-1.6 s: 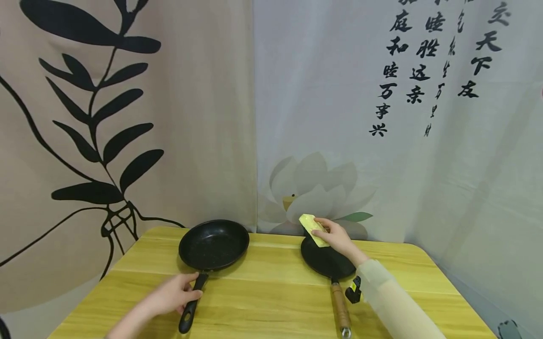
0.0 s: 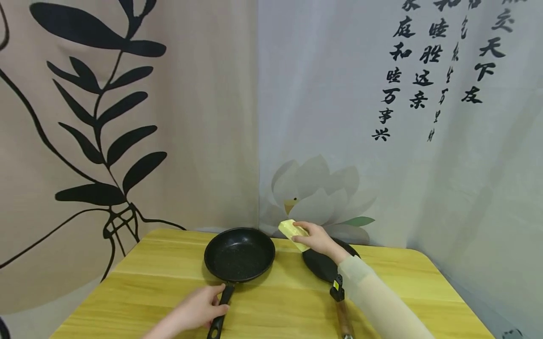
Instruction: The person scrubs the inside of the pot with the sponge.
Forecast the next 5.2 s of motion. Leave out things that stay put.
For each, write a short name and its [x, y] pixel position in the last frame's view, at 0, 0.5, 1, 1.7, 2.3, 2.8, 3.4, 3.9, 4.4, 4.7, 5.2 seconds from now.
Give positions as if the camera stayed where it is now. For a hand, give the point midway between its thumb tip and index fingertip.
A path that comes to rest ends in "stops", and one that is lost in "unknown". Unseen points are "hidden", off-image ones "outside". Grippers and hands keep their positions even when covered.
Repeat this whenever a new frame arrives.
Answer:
black frying pan with black handle: [239, 256] [253, 257] [267, 256] stops
yellow sponge: [294, 234] [294, 237] [297, 238] [296, 241] [292, 252] [287, 261] [285, 267] [281, 270] [276, 271] [274, 270] [267, 270]
left hand: [223, 297] [240, 298] [256, 296] [261, 297] stops
right hand: [287, 229] [287, 231] [289, 233] [287, 239] [282, 253] [278, 261] [275, 269] [271, 272] [264, 272] [260, 272] [252, 268]

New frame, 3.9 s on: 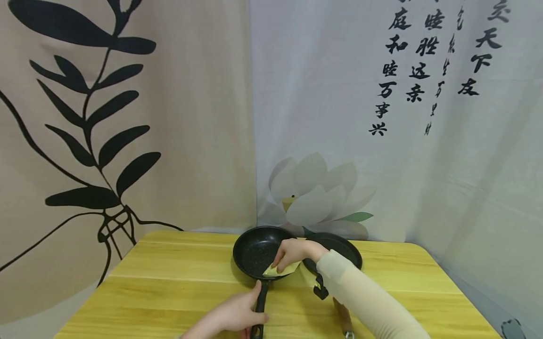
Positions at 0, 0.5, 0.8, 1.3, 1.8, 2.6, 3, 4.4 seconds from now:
yellow sponge: [281, 268] [276, 269] [273, 269] [266, 269] [260, 266] [252, 262] [250, 258] [255, 247]
right hand: [270, 270] [263, 271] [260, 271] [251, 268] [246, 262] [239, 254] [238, 250] [241, 242]

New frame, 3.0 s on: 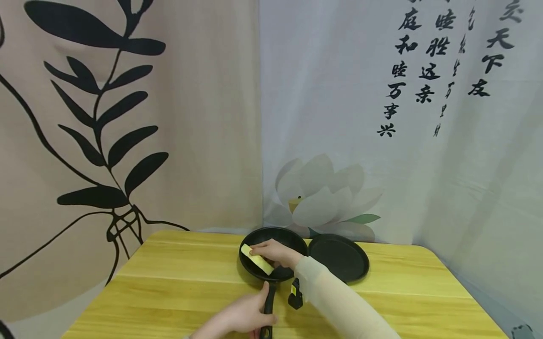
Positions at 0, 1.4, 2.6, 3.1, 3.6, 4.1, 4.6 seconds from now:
yellow sponge: [257, 259] [261, 248] [265, 241] [269, 237] [278, 236] [281, 237] [286, 238]
right hand: [245, 250] [248, 242] [256, 245] [263, 242] [272, 240] [276, 240] [283, 242]

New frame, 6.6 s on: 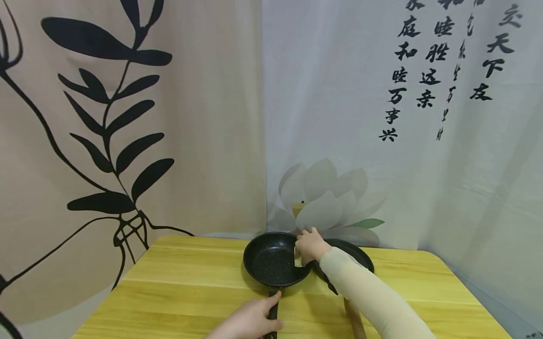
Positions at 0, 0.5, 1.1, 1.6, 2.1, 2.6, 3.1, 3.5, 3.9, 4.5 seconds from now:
yellow sponge: [299, 254] [300, 264] [297, 270] [295, 272] [294, 274] [293, 274] [292, 275] [288, 276] [286, 276] [276, 274]
right hand: [294, 261] [295, 270] [291, 275] [287, 278] [278, 279] [277, 279] [276, 278] [272, 278] [270, 278] [259, 272]

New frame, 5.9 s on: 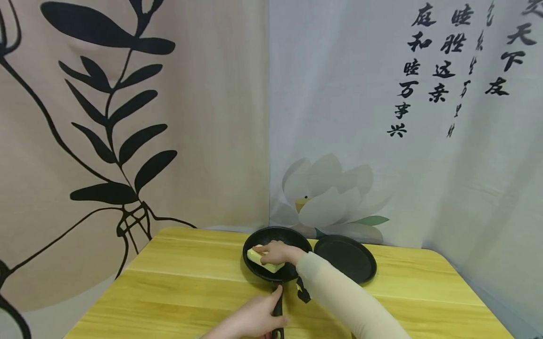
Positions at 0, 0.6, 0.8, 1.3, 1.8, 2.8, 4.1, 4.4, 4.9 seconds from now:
yellow sponge: [266, 259] [268, 256] [269, 256] [269, 255] [275, 252] [287, 258] [276, 266] [272, 267] [268, 263]
right hand: [252, 255] [255, 257] [256, 256] [256, 255] [262, 251] [273, 255] [264, 269] [259, 269] [255, 264]

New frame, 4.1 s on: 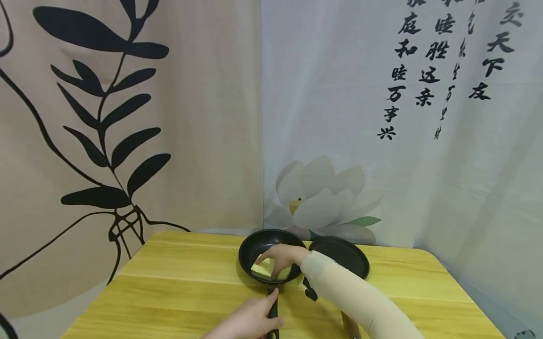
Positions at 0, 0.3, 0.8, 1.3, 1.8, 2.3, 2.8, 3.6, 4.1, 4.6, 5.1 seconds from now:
yellow sponge: [271, 268] [266, 269] [262, 266] [262, 262] [262, 260] [268, 258] [273, 259] [275, 256] [276, 254] [277, 248] [282, 242]
right hand: [258, 272] [254, 271] [249, 266] [250, 262] [251, 259] [255, 254] [259, 257] [263, 254] [265, 252] [266, 245] [271, 238]

